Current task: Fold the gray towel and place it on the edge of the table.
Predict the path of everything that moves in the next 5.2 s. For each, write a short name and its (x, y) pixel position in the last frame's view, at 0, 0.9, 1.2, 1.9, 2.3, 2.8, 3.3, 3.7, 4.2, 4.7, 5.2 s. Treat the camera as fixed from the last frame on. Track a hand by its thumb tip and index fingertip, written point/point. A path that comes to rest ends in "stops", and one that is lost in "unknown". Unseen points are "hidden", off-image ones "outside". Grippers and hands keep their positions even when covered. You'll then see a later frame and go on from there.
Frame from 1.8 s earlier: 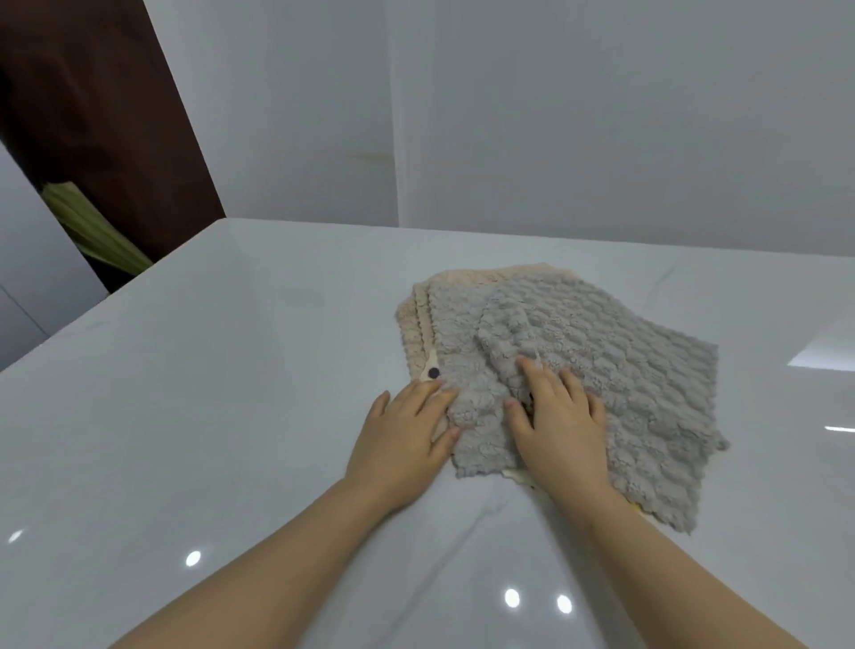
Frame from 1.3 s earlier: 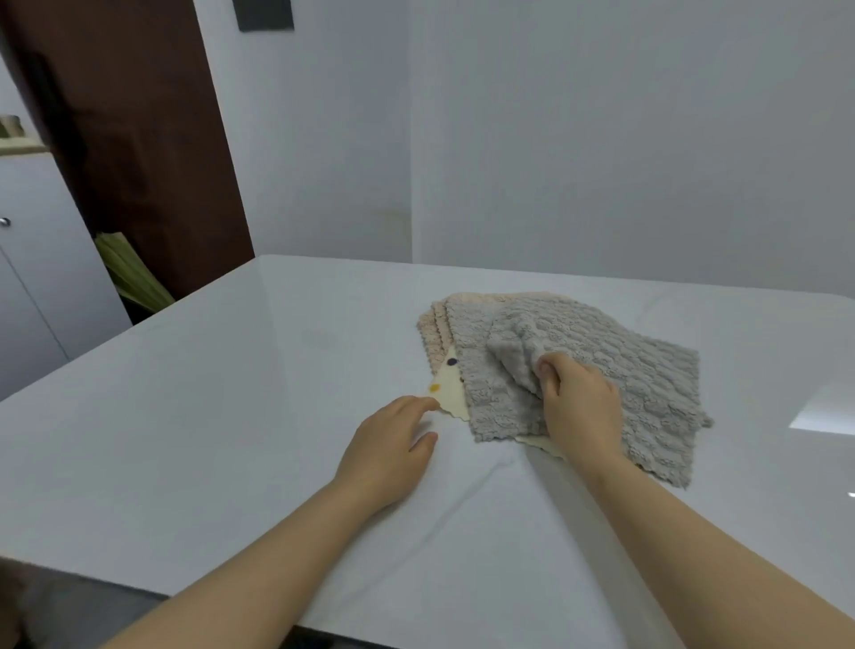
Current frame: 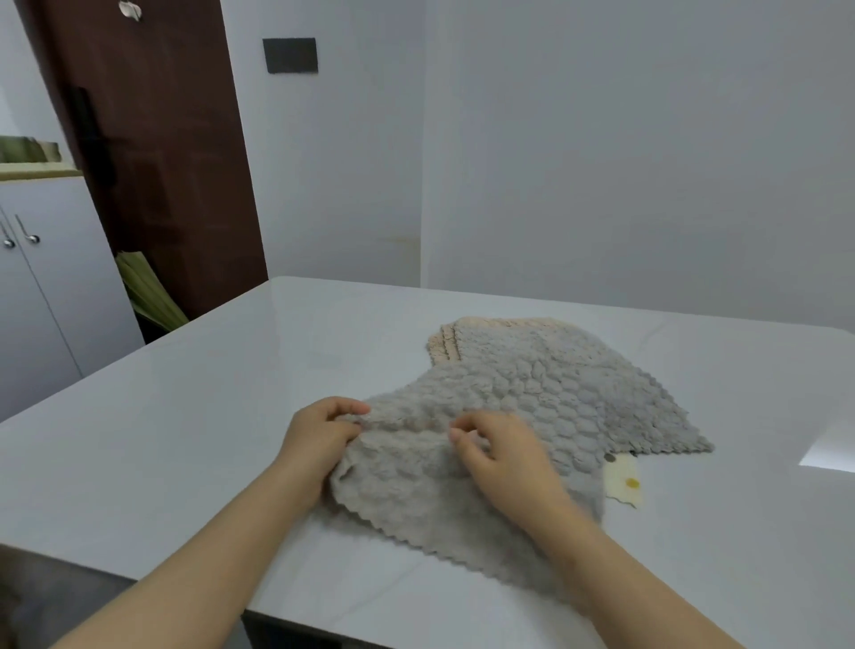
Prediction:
gray textured towel: (474, 455) (426, 481) (434, 456) (443, 449) (430, 431) (432, 417) (433, 426) (433, 435) (430, 432) (425, 447) (426, 451)
left hand: (354, 433)/(372, 418) (333, 387)/(351, 383) (344, 375)/(353, 355) (372, 435)/(377, 433) (345, 544)/(368, 499) (296, 469)/(326, 447) (314, 463)/(325, 461) (306, 458)/(316, 453) (298, 362)/(307, 380) (325, 377)/(325, 384) (335, 378)/(335, 380)
right hand: (449, 424)/(442, 426) (477, 406)/(481, 378) (478, 375)/(483, 352) (508, 436)/(501, 435) (466, 547)/(467, 509) (524, 482)/(510, 458) (500, 473)/(497, 457) (529, 507)/(516, 497) (526, 386)/(536, 422) (499, 383)/(499, 393) (485, 385)/(482, 387)

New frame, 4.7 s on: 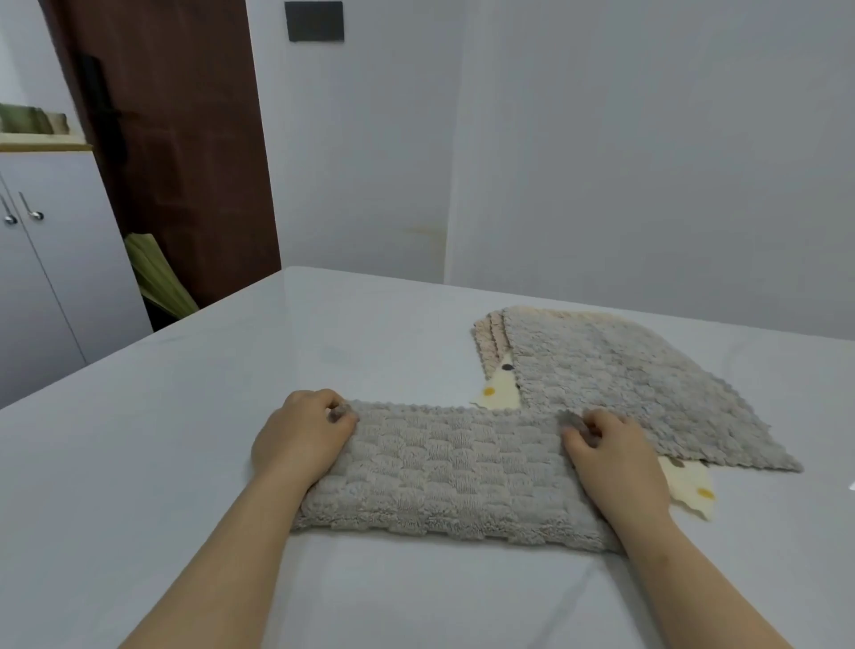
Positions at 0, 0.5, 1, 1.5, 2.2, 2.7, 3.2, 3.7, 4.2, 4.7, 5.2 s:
gray textured towel: (454, 472) (459, 477) (471, 465) (476, 458) (479, 459) (475, 450) (463, 464) (471, 459) (478, 452) (509, 462) (517, 462)
left hand: (347, 398)/(346, 406) (360, 402)/(361, 406) (356, 387)/(357, 381) (358, 398)/(356, 389) (368, 413)/(367, 392) (353, 376)/(357, 372) (336, 377)/(343, 380) (350, 399)/(366, 377) (478, 462)/(462, 407) (534, 472)/(512, 418) (496, 425)/(481, 360)
right hand: (569, 418)/(569, 431) (554, 421)/(552, 425) (593, 392)/(590, 399) (599, 392)/(604, 396) (604, 380)/(605, 389) (621, 394)/(596, 391) (586, 383)/(591, 395) (579, 413)/(587, 383) (566, 454)/(582, 409) (624, 447)/(639, 412) (605, 443)/(613, 423)

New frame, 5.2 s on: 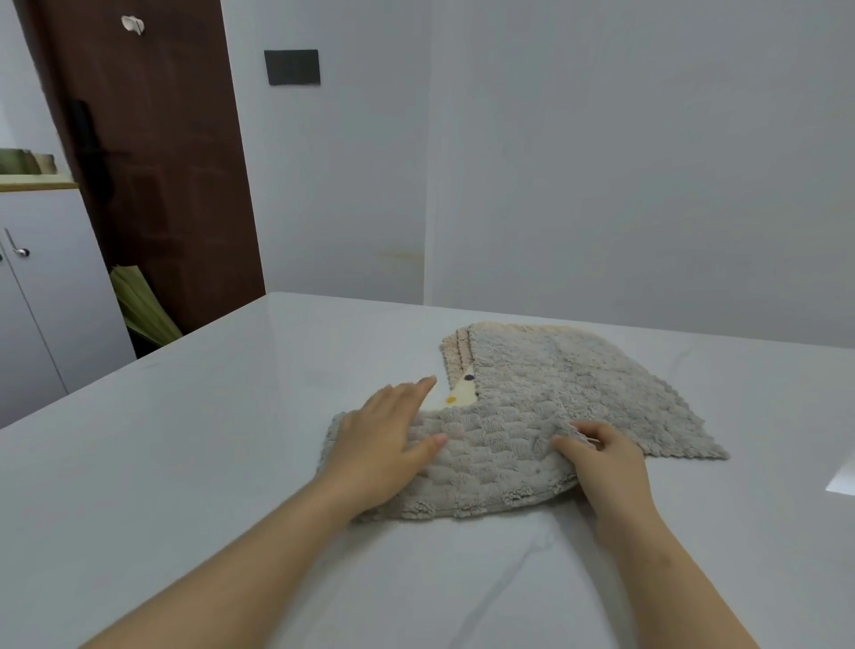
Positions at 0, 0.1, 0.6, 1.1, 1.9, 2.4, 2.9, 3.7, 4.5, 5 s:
gray textured towel: (468, 460) (460, 460) (426, 459) (372, 459) (369, 450) (366, 450) (376, 455) (375, 444) (373, 447) (458, 451)
left hand: (445, 426)/(434, 369) (427, 451)/(418, 397) (346, 429)/(354, 418) (320, 409)/(346, 407) (351, 415)/(347, 408) (332, 409)/(342, 380) (357, 453)/(360, 419) (359, 463)/(319, 441) (344, 451)/(336, 455) (426, 442)/(425, 445)
right hand: (546, 439)/(554, 422) (543, 435)/(551, 418) (499, 400)/(508, 390) (382, 389)/(378, 407) (399, 429)/(398, 444) (395, 432)/(397, 400) (398, 453)/(411, 418) (399, 456)/(424, 442) (417, 476)/(425, 477) (515, 477)/(511, 475)

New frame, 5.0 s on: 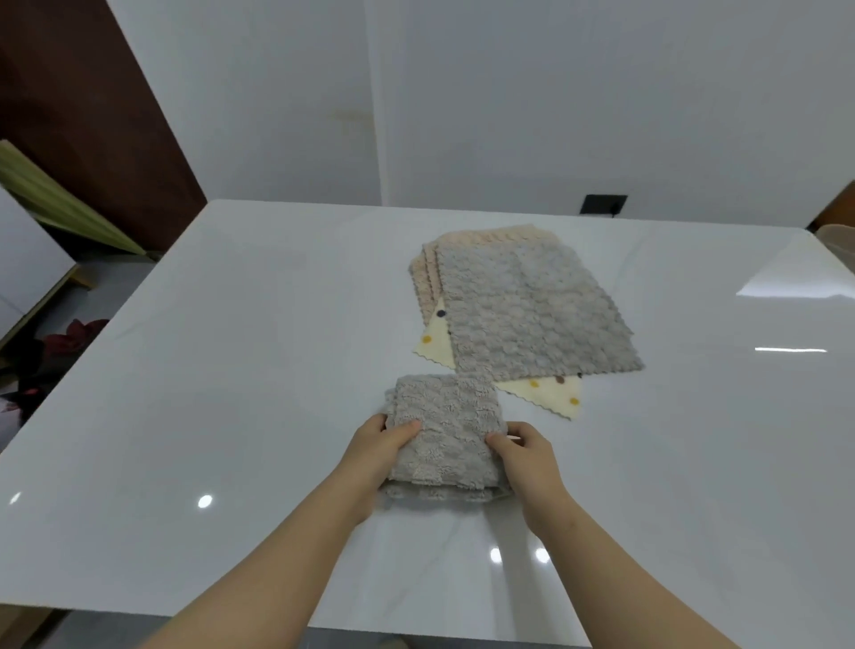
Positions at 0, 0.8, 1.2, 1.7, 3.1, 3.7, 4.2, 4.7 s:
gray textured towel: (446, 435) (839, 560) outside outside outside hidden hidden hidden
gray fluffy towel: (526, 305) (526, 305) (526, 305) (526, 305) (526, 305) (526, 305) (526, 308) (512, 357)
left hand: (419, 419)/(418, 417) (782, 545)/(746, 526) (845, 561)/(797, 538) outside (607, 441)/(600, 430) (486, 364)/(482, 350) (471, 362)/(473, 365) (433, 413)/(438, 403)
right hand: (488, 431)/(485, 432) (834, 538)/(818, 528) outside outside (684, 448)/(680, 455) (506, 369)/(506, 345) (512, 363)/(503, 359) (491, 420)/(484, 411)

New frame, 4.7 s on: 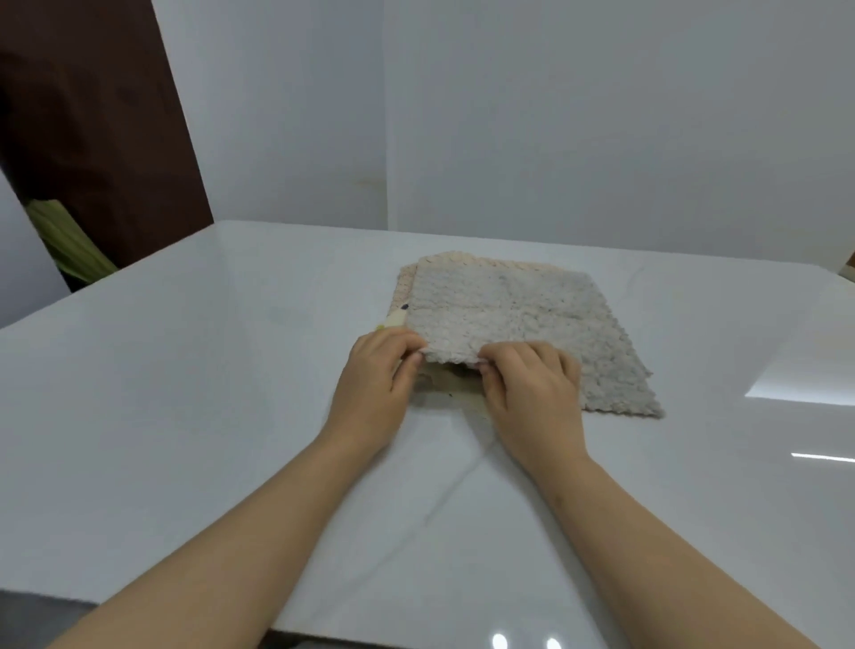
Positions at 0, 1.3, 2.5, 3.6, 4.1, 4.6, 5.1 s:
gray fluffy towel: (514, 325) (501, 272) (467, 414) (451, 391) (443, 383) (458, 389) (453, 387)
left hand: (416, 349)/(424, 349) (418, 278)/(446, 261) (399, 346)/(385, 322) (384, 318)/(374, 277) (465, 379)/(453, 340) (467, 381)/(454, 344) (445, 379)/(436, 340)
right hand: (489, 361)/(480, 358) (542, 295)/(528, 273) (563, 362)/(570, 340) (543, 332)/(571, 302) (538, 356)/(557, 369) (557, 390)/(565, 357) (486, 397)/(479, 357)

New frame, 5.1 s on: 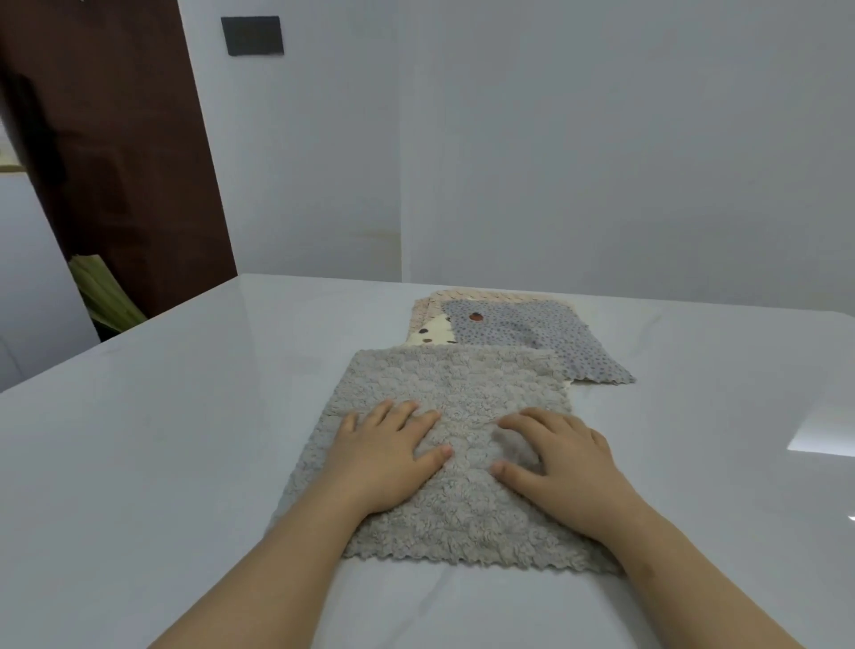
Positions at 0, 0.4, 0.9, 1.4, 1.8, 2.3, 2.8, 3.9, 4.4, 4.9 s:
gray fluffy towel: (457, 448) (452, 448) (434, 442) (420, 450) (405, 495) (402, 457) (410, 450) (405, 453) (397, 448) (400, 445)
left hand: (449, 438)/(441, 396) (372, 533)/(376, 493) (280, 512)/(310, 499) (251, 500)/(271, 485) (230, 479)/(231, 521) (277, 372)/(272, 406) (304, 392)/(309, 396) (299, 409)/(304, 408) (287, 385)/(283, 381) (287, 391)/(284, 390)
right hand: (490, 461)/(485, 415) (478, 578)/(477, 530) (540, 512)/(517, 482) (547, 526)/(529, 502) (563, 503)/(556, 524) (518, 378)/(544, 406) (507, 388)/(508, 404) (508, 403)/(488, 398) (493, 390)/(493, 401) (496, 383)/(501, 397)

